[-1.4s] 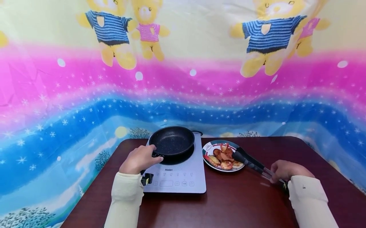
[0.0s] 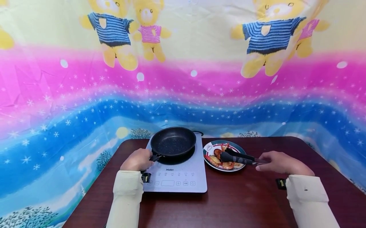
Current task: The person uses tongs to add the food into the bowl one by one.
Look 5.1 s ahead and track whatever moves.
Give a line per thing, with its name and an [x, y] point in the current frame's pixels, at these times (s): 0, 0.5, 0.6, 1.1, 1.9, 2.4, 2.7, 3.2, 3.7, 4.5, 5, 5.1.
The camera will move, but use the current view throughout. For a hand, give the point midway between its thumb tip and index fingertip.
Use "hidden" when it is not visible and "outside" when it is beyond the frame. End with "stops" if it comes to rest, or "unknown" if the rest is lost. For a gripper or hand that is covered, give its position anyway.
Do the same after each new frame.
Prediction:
black and steel tongs: [249, 160] [247, 161] [247, 160] [249, 157] [242, 144] [222, 140] [210, 139] [199, 142] [196, 143] [199, 141] [221, 141] [227, 142]
chicken drumstick: [226, 157] [226, 157] [226, 157] [227, 154] [218, 137] [198, 134] [188, 134] [181, 140] [180, 143] stops
right hand: [260, 167] [259, 167] [259, 166] [261, 161] [254, 149] [233, 144] [219, 142] [207, 144] [205, 146] [208, 145] [230, 146] [237, 147]

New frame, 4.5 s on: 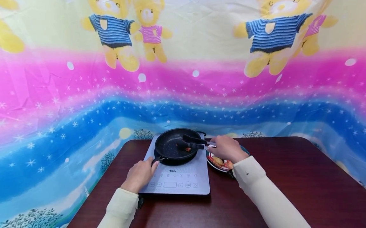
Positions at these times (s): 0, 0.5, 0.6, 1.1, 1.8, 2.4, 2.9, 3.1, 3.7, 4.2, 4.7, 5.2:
black and steel tongs: [202, 142] [224, 142] [230, 144] [247, 144] [256, 155] [252, 157] [252, 157] [252, 157] [255, 155] [256, 153] [251, 146] [235, 144]
reddish-brown chicken wing: [235, 156] [235, 156] [235, 156] [235, 156] [235, 156] [235, 156] [235, 156] [235, 156] [238, 154] [238, 152] [231, 140] [213, 138]
right hand: [210, 146] [233, 148] [240, 149] [259, 151] [267, 160] [264, 163] [263, 163] [263, 163] [266, 160] [267, 158] [261, 151] [244, 148]

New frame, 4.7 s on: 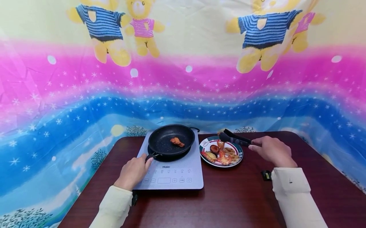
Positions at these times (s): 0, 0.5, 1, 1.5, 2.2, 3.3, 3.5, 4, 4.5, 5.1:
black and steel tongs: [243, 141] [228, 139] [199, 143] [189, 144] [184, 145] [211, 140] [217, 140] [232, 141] [242, 146] [233, 151]
reddish-brown chicken wing: [224, 136] [206, 133] [176, 140] [171, 143] [171, 147] stops
right hand: [252, 145] [236, 143] [209, 147] [196, 146] [193, 148] [219, 145] [225, 144] [241, 144] [252, 151] [243, 155]

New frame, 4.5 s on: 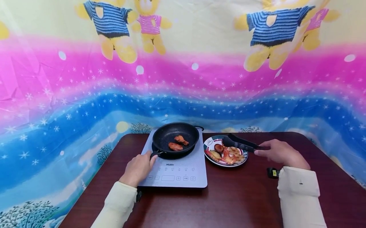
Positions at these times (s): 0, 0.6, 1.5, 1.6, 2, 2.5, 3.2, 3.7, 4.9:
black and steel tongs: [248, 146] [239, 151] [233, 150] [233, 150] [234, 146] [231, 139] [210, 141] [208, 143] [219, 141]
round brown mushroom: [218, 148] [218, 148] [218, 146] [218, 146] [218, 142] [213, 132] [192, 134] [191, 136] [189, 138]
right hand: [259, 151] [249, 155] [243, 155] [243, 155] [243, 153] [239, 143] [219, 145] [216, 148] [228, 145]

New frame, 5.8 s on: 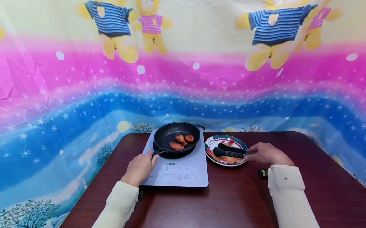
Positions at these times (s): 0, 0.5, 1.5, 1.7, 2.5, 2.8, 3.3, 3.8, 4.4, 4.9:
black and steel tongs: [238, 153] [237, 153] [235, 138] [229, 136] [203, 146] [203, 146] [204, 145] [225, 143] [235, 153] [233, 153]
pale yellow food piece: [217, 154] [217, 154] [214, 133] [207, 130] [180, 143] [180, 144] [181, 147] stops
right hand: [249, 157] [247, 157] [244, 142] [237, 140] [212, 149] [212, 150] [214, 148] [234, 147] [246, 157] [244, 158]

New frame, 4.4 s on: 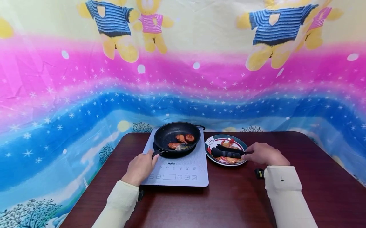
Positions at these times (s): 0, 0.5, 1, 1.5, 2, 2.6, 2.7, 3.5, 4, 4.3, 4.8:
black and steel tongs: [236, 153] [233, 153] [234, 151] [233, 150] [230, 150] [231, 140] [228, 137] [202, 143] [205, 144] [206, 143] [221, 136]
red shrimp: [213, 154] [213, 154] [217, 149] [218, 147] [215, 146] [215, 138] [213, 135] [185, 139] stops
right hand: [246, 157] [244, 157] [244, 155] [243, 155] [238, 155] [238, 144] [236, 141] [211, 147] [214, 148] [216, 147] [230, 140]

